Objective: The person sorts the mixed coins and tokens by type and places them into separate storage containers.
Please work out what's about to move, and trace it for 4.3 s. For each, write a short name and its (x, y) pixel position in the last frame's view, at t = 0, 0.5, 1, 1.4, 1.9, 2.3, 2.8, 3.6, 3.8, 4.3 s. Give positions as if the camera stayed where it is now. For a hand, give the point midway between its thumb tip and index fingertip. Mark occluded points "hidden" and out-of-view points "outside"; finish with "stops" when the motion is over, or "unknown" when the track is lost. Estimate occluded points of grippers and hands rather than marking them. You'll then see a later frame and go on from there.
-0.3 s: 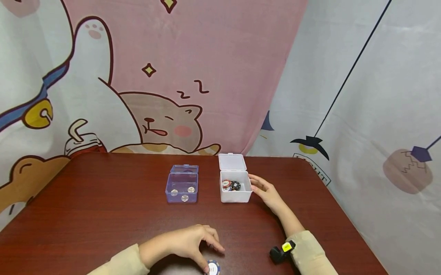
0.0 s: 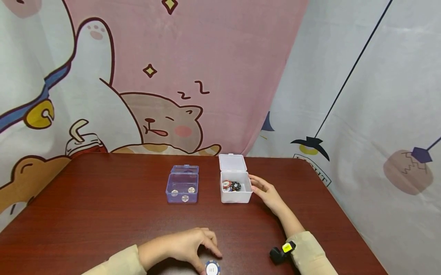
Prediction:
blue and white poker chip: (213, 269) (213, 269) (212, 270) (212, 270) (213, 269) (213, 265) (216, 245) (220, 207) (220, 201) (227, 193)
left hand: (219, 268) (216, 271) (216, 273) (216, 274) (217, 273) (216, 267) (219, 249) (223, 210) (225, 204) (231, 195)

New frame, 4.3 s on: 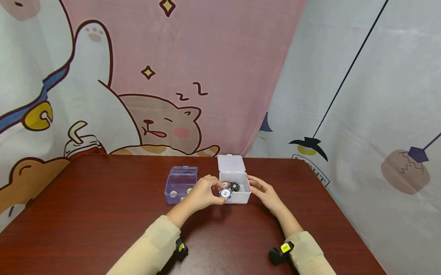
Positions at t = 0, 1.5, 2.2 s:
blue and white poker chip: (225, 193) (232, 181) (239, 188)
left hand: (230, 196) (236, 183) (235, 181)

